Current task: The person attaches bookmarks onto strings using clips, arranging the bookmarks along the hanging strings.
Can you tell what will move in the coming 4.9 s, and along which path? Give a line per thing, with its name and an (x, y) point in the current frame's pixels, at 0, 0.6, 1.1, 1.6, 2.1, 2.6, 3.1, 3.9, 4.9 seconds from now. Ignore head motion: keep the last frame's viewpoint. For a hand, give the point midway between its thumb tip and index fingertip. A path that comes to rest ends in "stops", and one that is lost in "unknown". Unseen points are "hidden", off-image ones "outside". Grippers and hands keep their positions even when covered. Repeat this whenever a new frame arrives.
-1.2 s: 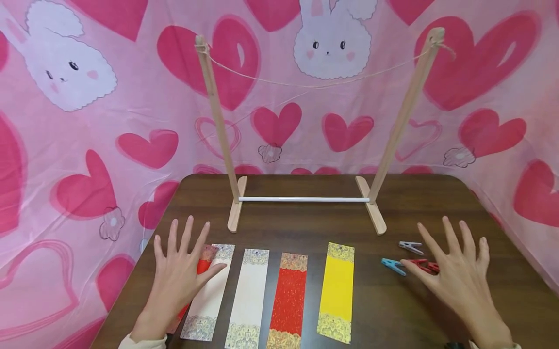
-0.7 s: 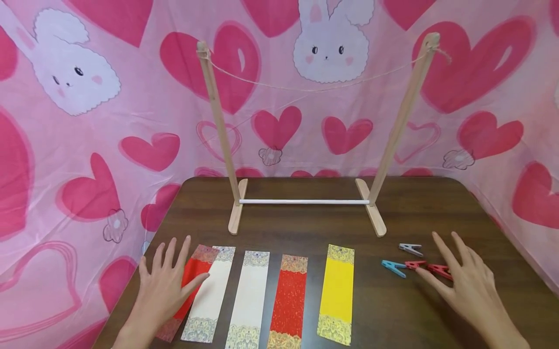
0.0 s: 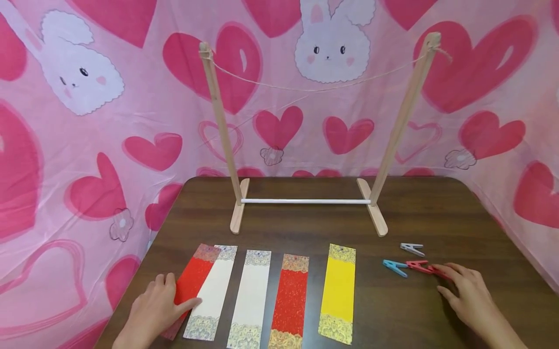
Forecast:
red bookmark: (190, 288) (187, 297) (184, 292) (168, 280) (174, 266) (184, 243) (188, 220) (186, 186) (198, 146)
pink clip: (440, 270) (438, 267) (450, 261) (437, 263) (431, 251) (423, 233) (414, 217) (391, 190) (301, 117)
left hand: (183, 299) (177, 309) (176, 304) (161, 295) (165, 284) (176, 261) (180, 237) (179, 203) (191, 161)
right hand: (440, 282) (447, 272) (459, 266) (446, 270) (439, 257) (436, 239) (422, 220) (401, 195) (311, 120)

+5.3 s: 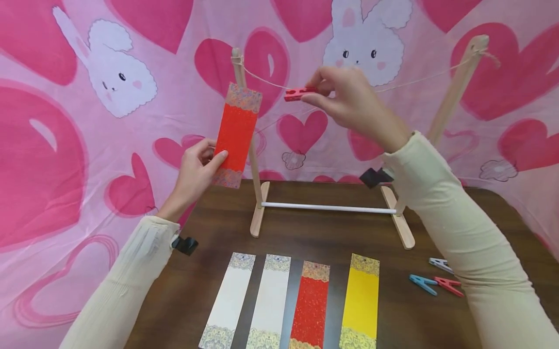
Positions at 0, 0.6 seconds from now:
red bookmark: (236, 137) (244, 125)
pink clip: (297, 94) (271, 72)
left hand: (225, 151) (234, 140)
right hand: (306, 94) (279, 68)

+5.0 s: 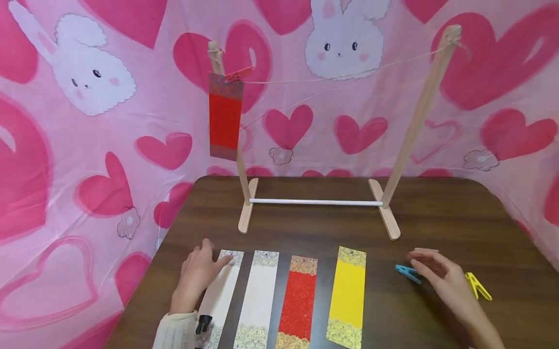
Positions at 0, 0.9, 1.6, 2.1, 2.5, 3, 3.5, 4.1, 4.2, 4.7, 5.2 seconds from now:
white bookmark: (219, 297) (224, 294) (225, 269) (233, 267) (236, 259) (245, 256) (240, 251) (240, 241) (239, 239) (240, 226) (238, 214)
blue clip: (407, 272) (407, 272) (408, 268) (415, 255) (414, 256) (412, 255) (416, 246) (418, 234) (417, 230) (404, 213) (398, 196)
left hand: (219, 257) (225, 267) (225, 249) (233, 247) (228, 242) (237, 239) (234, 233) (235, 224) (235, 221) (237, 208) (236, 196)
right hand: (414, 260) (415, 268) (413, 274) (424, 262) (424, 262) (423, 263) (427, 254) (429, 242) (430, 236) (414, 216) (404, 198)

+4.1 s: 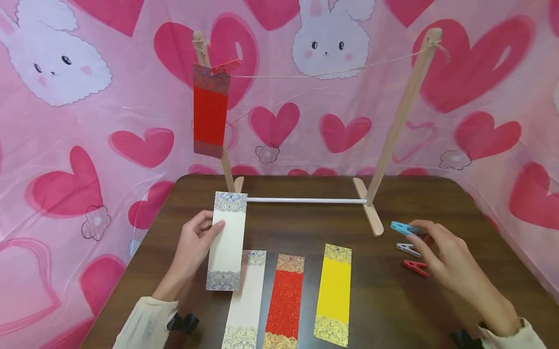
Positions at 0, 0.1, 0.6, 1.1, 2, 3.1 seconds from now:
white bookmark: (227, 240) (227, 238) (228, 224) (226, 212) (236, 171) (249, 152)
blue clip: (404, 229) (404, 225) (393, 208) (389, 192) (335, 126) (261, 68)
left hand: (222, 222) (222, 220) (224, 206) (224, 193) (233, 150) (246, 132)
right hand: (413, 237) (414, 231) (399, 212) (392, 194) (344, 130) (265, 61)

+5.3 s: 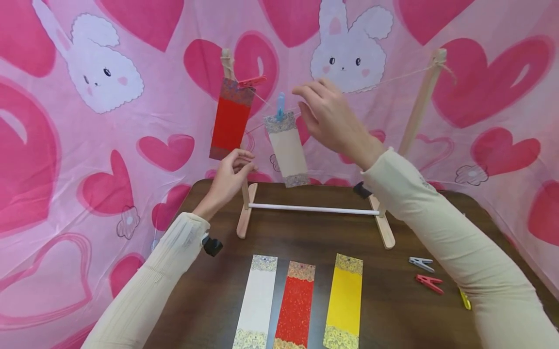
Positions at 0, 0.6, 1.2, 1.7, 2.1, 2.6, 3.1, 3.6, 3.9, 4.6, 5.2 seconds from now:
white bookmark: (257, 302) (257, 302) (257, 302) (257, 302) (257, 302) (257, 302) (257, 302) (264, 311) (263, 300) (254, 277) (252, 266)
red clip: (429, 283) (429, 283) (429, 283) (429, 283) (429, 283) (429, 283) (431, 279) (433, 274) (432, 283) (438, 259) (432, 251)
left hand: (253, 159) (248, 189) (244, 218) (244, 239) (255, 250) (256, 253) (253, 253) (255, 270) (251, 259) (243, 240) (243, 234)
right hand: (293, 99) (337, 146) (372, 200) (405, 232) (423, 252) (428, 267) (428, 272) (430, 274) (433, 289) (437, 263) (434, 257)

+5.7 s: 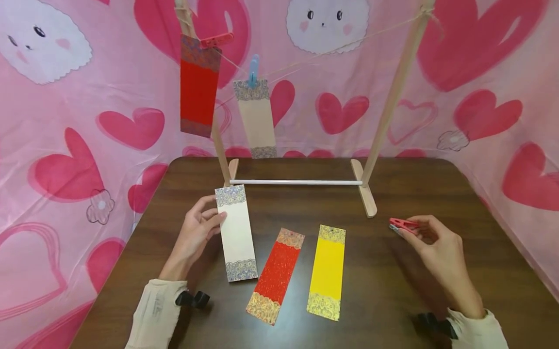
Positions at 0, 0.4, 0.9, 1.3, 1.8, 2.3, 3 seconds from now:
white bookmark: (237, 234) (237, 226) (239, 218) (244, 210) (255, 190) (274, 168) (296, 134)
red clip: (404, 224) (399, 217) (401, 203) (405, 196) (389, 162) (372, 139) (322, 60)
left hand: (222, 206) (223, 201) (229, 192) (233, 184) (247, 164) (264, 140) (285, 108)
right hand: (407, 230) (407, 219) (409, 208) (407, 186) (396, 168) (381, 145) (327, 51)

